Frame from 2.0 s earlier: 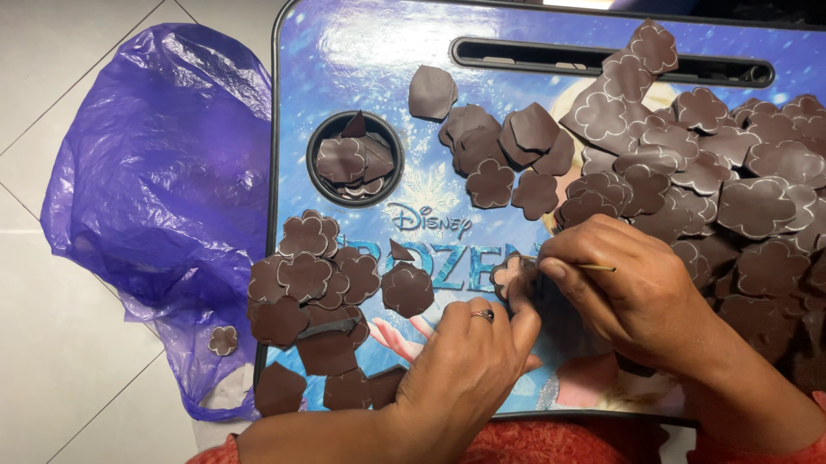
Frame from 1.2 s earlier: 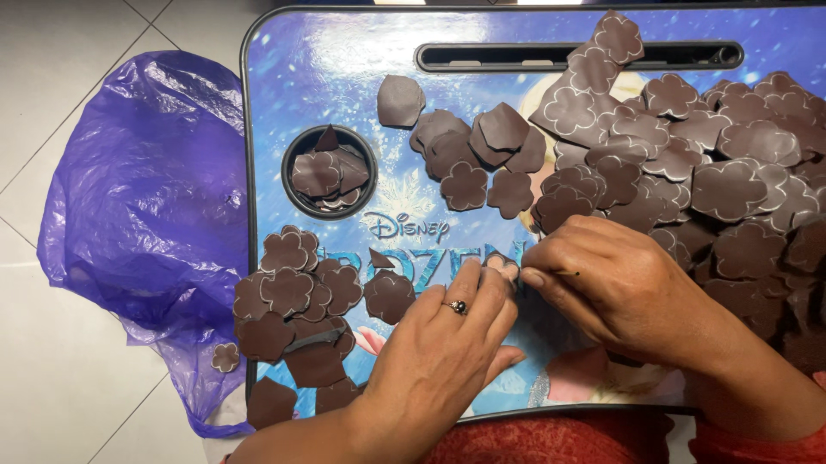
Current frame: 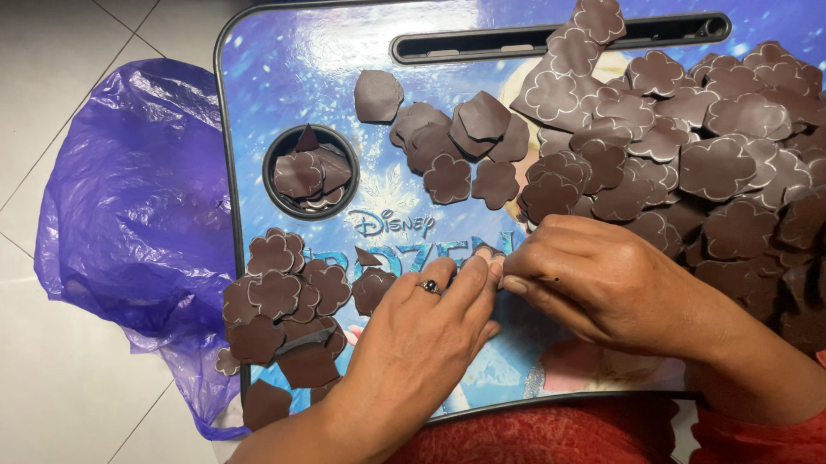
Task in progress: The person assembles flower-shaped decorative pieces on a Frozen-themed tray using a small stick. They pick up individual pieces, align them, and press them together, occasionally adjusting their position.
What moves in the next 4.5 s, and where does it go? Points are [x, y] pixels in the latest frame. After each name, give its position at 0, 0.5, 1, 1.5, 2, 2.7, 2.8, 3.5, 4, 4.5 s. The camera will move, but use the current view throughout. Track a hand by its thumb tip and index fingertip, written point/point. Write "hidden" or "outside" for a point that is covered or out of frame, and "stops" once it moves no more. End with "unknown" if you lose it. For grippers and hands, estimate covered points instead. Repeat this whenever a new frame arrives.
thin yellow marking stick: [549, 277] [547, 295] [540, 306] [550, 283] [540, 297] [571, 285] [590, 266] [534, 294] [533, 290] [536, 268]
left hand: [486, 327]/[489, 261] [467, 300]/[494, 260] [469, 293]/[494, 261] [473, 290]/[490, 270] [471, 296]/[493, 268] [468, 298]/[475, 284] [470, 317]/[474, 290] [511, 362]/[470, 345] [514, 361]/[471, 347] [507, 347]/[471, 292]
right hand: [511, 295]/[522, 278] [513, 313]/[520, 292] [506, 321]/[508, 300] [516, 303]/[524, 285] [507, 315]/[509, 296] [531, 290]/[530, 283] [540, 268]/[542, 265] [488, 302]/[486, 287] [486, 296]/[481, 278] [504, 266]/[507, 257]

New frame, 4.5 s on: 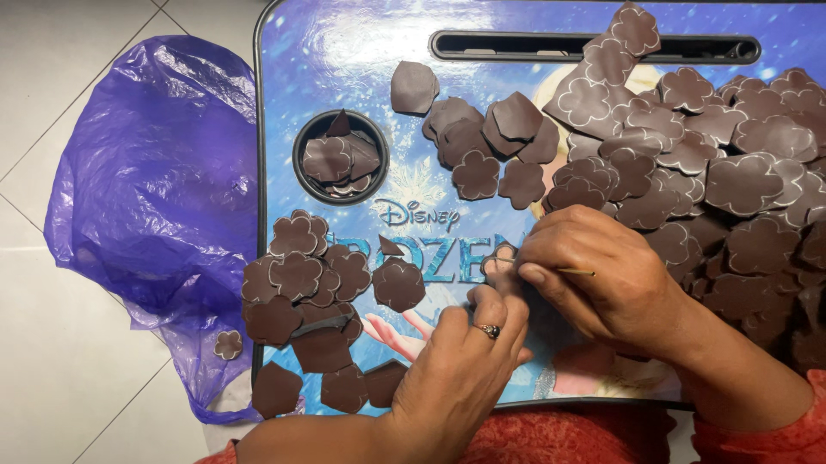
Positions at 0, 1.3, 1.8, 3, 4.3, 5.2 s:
thin yellow marking stick: [561, 269] [540, 363] hidden hidden [452, 407] [610, 206]
beige flower template: [501, 264] [513, 262] hidden hidden hidden [542, 224]
brown piece with traced flower: [502, 259] [506, 266] [500, 260] [670, 189] hidden hidden
plain brown pentagonal piece: [385, 383] [385, 383] [385, 383] [385, 383] [385, 383] [508, 256]
left hand: [519, 348]/[488, 291] [512, 279]/[509, 231] [490, 249]/[480, 224] [642, 191]/[639, 164] [496, 272]/[486, 192] [516, 288]/[502, 235]
right hand: [529, 265]/[534, 257] [540, 355]/[542, 331] [468, 409]/[481, 389] [465, 391]/[474, 377] [473, 399]/[483, 380] [564, 225]/[554, 208]

